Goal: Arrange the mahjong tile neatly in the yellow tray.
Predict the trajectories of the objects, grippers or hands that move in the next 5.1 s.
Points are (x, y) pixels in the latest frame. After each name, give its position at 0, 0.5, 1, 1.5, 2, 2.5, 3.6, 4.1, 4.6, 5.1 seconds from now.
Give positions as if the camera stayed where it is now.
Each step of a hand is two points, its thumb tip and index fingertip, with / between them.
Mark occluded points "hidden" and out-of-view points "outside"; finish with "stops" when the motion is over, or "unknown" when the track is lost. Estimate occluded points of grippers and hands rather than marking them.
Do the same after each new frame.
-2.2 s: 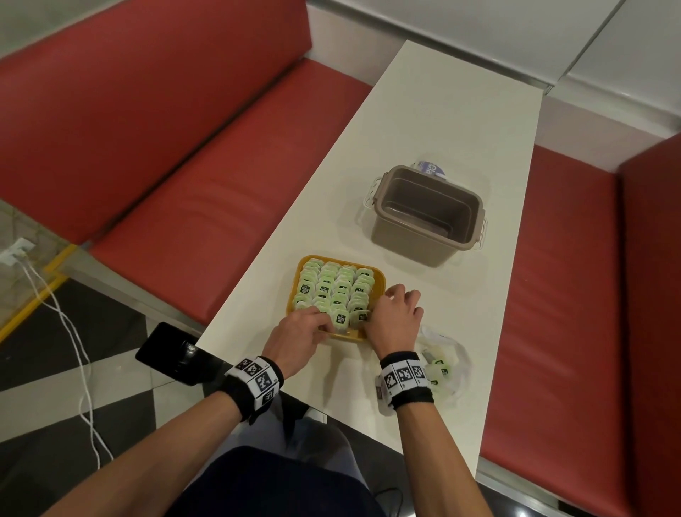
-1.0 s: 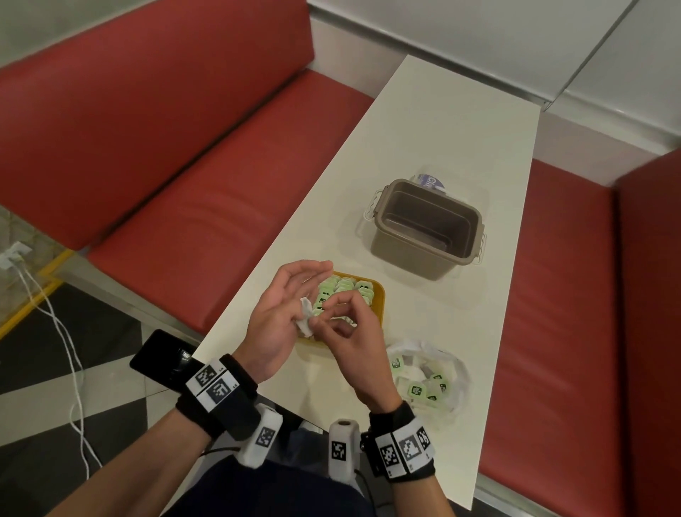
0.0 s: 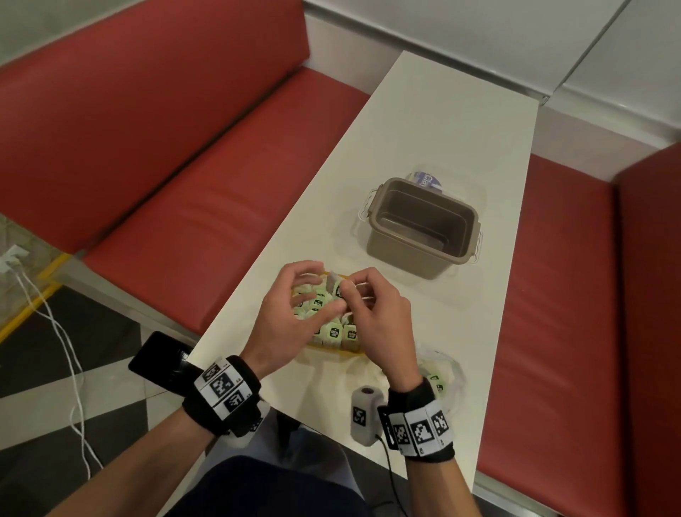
green and white mahjong tile: (336, 288) (355, 300) (350, 340) hidden hidden hidden hidden hidden hidden hidden
bunch of green and white mahjong tiles: (407, 396) (407, 396) (407, 396) (407, 396) hidden hidden (453, 431) (533, 446) (490, 406) (330, 374)
left hand: (338, 300)/(323, 269) (341, 303)/(340, 301) (302, 355)/(314, 342) (343, 374)/(354, 359) (378, 397)/(389, 363) (376, 413)/(390, 371) (416, 405)/(402, 356) (430, 370)/(409, 337) (382, 303)/(429, 315) (332, 310)/(354, 304)
right hand: (345, 282)/(346, 290) (360, 297)/(366, 293) (365, 335)/(353, 328) (425, 376)/(409, 365) (408, 393)/(388, 364) (412, 393)/(401, 370) (415, 388)/(409, 376) (449, 366)/(451, 355) (416, 339)/(416, 323) (337, 348)/(343, 310)

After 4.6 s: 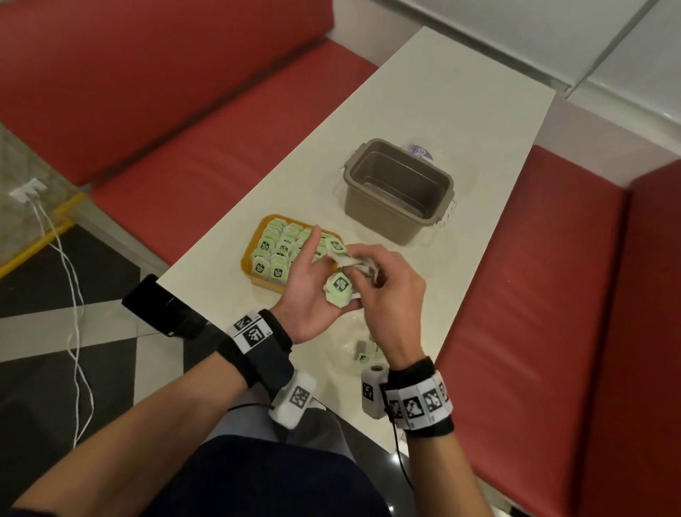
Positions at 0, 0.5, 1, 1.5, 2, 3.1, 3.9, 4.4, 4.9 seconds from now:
bunch of green and white mahjong tiles: (345, 276) (267, 259) (221, 248) (233, 276) (215, 255) (230, 267) stops
green and white mahjong tile: hidden hidden hidden (275, 222) (300, 269) hidden hidden hidden hidden
left hand: (322, 231)/(368, 252) (279, 237)/(303, 237) (254, 259)/(262, 261) (258, 265)/(261, 265) (248, 257)/(227, 266) (254, 265)/(239, 268) (253, 260)/(236, 267) (251, 259)/(238, 269) (250, 266)/(238, 271)
right hand: (350, 270)/(350, 253) (274, 267)/(282, 231) (228, 235)/(224, 224) (281, 215)/(288, 213) (297, 269)/(298, 268) (283, 291)/(306, 267) (281, 288)/(311, 257) (250, 271)/(281, 244) (254, 274)/(276, 243)

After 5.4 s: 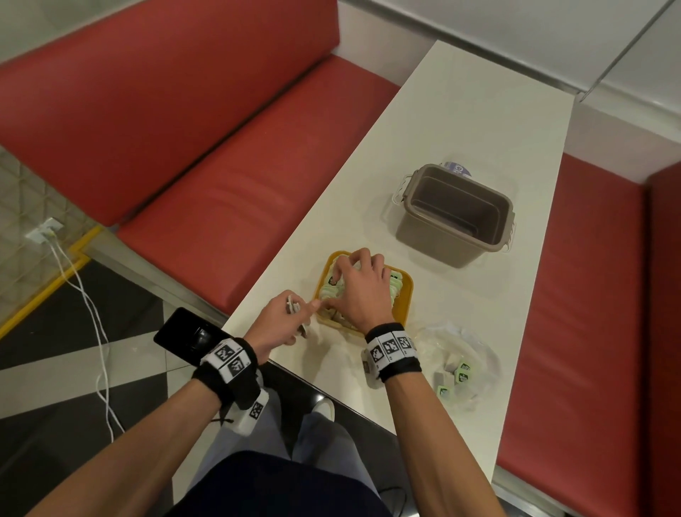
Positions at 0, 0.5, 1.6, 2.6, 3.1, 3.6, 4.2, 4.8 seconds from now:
bunch of green and white mahjong tiles: (294, 311) (295, 296) (283, 298) (296, 307) (296, 307) (300, 316) (289, 305) (303, 309)
green and white mahjong tile: hidden (313, 310) (343, 282) hidden hidden hidden hidden hidden
green and white mahjong tile: hidden hidden (281, 297) (296, 307) (296, 307) (310, 309) (355, 290) hidden
left hand: (318, 299)/(306, 309) (313, 290)/(308, 286) (305, 297)/(302, 300) (315, 309)/(311, 309) (315, 310)/(309, 309) (325, 320)/(310, 307) (314, 299)/(307, 303) (324, 306)/(310, 305)
right hand: (323, 300)/(339, 280) (324, 295)/(342, 301) (342, 282)/(342, 275) (321, 312)/(335, 300) (321, 316)/(339, 299) (310, 310)/(312, 301) (358, 297)/(360, 285) (342, 318)/(360, 302)

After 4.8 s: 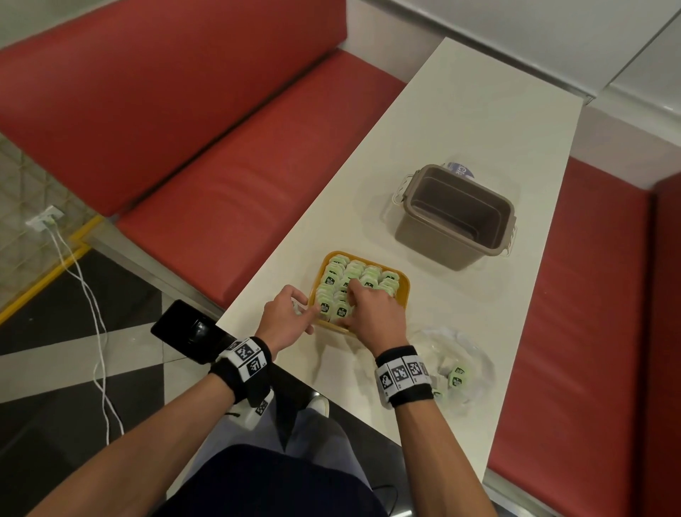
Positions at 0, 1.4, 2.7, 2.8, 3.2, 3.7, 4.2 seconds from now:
bunch of green and white mahjong tiles: (298, 307) (289, 311) (314, 291) (314, 284) (342, 278) (346, 309) (330, 320)
green and white mahjong tile: hidden hidden (349, 287) (349, 286) (364, 284) (396, 310) (365, 318)
left hand: (318, 305)/(305, 304) (308, 298)/(300, 301) (343, 289)/(340, 290) (342, 286)/(338, 285) (367, 289)/(364, 281) (365, 315)/(363, 312) (345, 328)/(343, 323)
right hand: (336, 317)/(356, 302) (338, 297)/(358, 281) (368, 292)/(362, 286) (379, 292)/(370, 285) (371, 284)/(377, 284) (395, 312)/(396, 305) (367, 318)/(369, 309)

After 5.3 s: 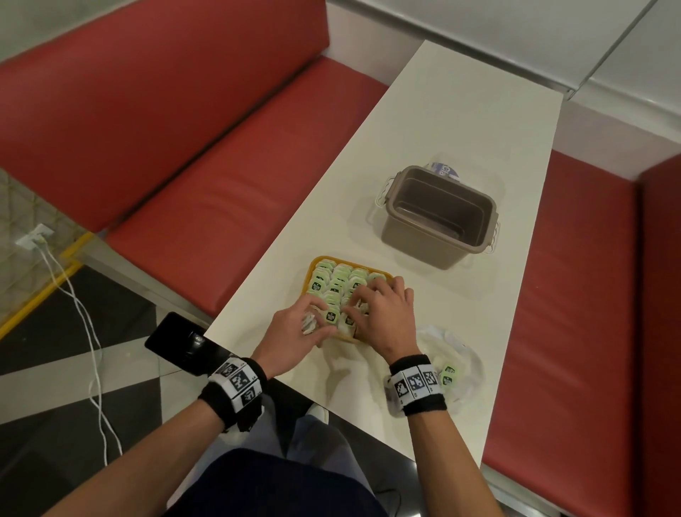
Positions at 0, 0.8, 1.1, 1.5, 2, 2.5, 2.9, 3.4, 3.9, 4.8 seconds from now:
bunch of green and white mahjong tiles: (310, 322) (299, 319) (296, 310) (294, 305) (303, 310) (287, 321) (302, 330) (302, 329) (303, 319) (293, 303)
green and white mahjong tile: hidden (316, 312) (328, 301) (361, 288) (345, 292) (351, 317) hidden hidden hidden hidden
green and white mahjong tile: hidden hidden hidden hidden hidden hidden hidden hidden (312, 316) (331, 300)
left hand: (336, 330)/(327, 312) (330, 319)/(325, 303) (321, 301)/(316, 307) (312, 293)/(306, 289) (328, 302)/(327, 302) (307, 317)/(308, 317) (320, 335)/(323, 327) (321, 331)/(322, 327) (316, 323)/(317, 286) (325, 305)/(325, 296)
right hand: (342, 308)/(354, 307) (334, 304)/(339, 298) (332, 306)/(335, 291) (362, 289)/(367, 286) (349, 293)/(355, 288) (348, 323)/(357, 307) (344, 330)/(354, 328) (344, 314)/(354, 309) (341, 296)/(334, 292) (333, 301)/(336, 294)

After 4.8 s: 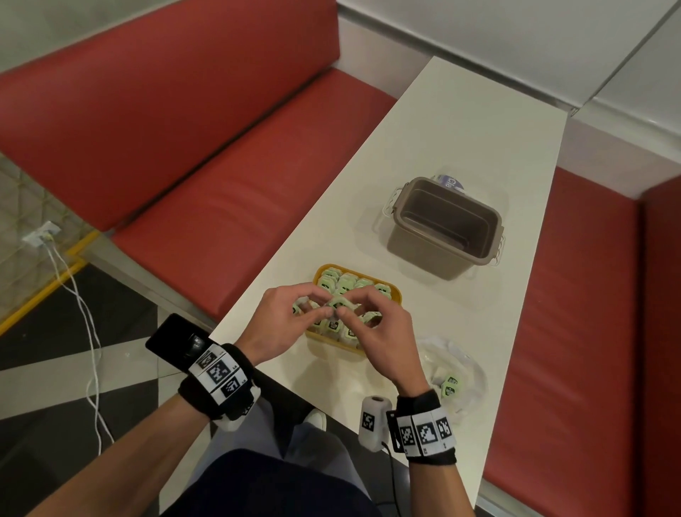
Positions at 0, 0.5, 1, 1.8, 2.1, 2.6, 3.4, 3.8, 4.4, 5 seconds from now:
bunch of green and white mahjong tiles: (301, 308) (285, 309) hidden hidden hidden hidden hidden hidden hidden hidden
green and white mahjong tile: hidden hidden hidden hidden (298, 327) (325, 321) (381, 325) (371, 335) (372, 327) hidden
left hand: (333, 310)/(333, 302) (303, 303)/(299, 302) (304, 316)/(293, 314) (295, 323)/(300, 309) (299, 293)/(317, 293) (323, 311)/(332, 306) (355, 346)/(354, 333) (345, 352)/(349, 346) (368, 365)/(369, 349) (368, 368)/(372, 348)
right hand: (341, 307)/(345, 300) (348, 310)/(349, 303) (337, 322)/(343, 310) (324, 305)/(329, 308) (293, 343)/(310, 333) (344, 311)/(332, 304) (381, 327)/(385, 319) (374, 339)/(379, 328) (386, 324)/(391, 328) (396, 314)/(397, 307)

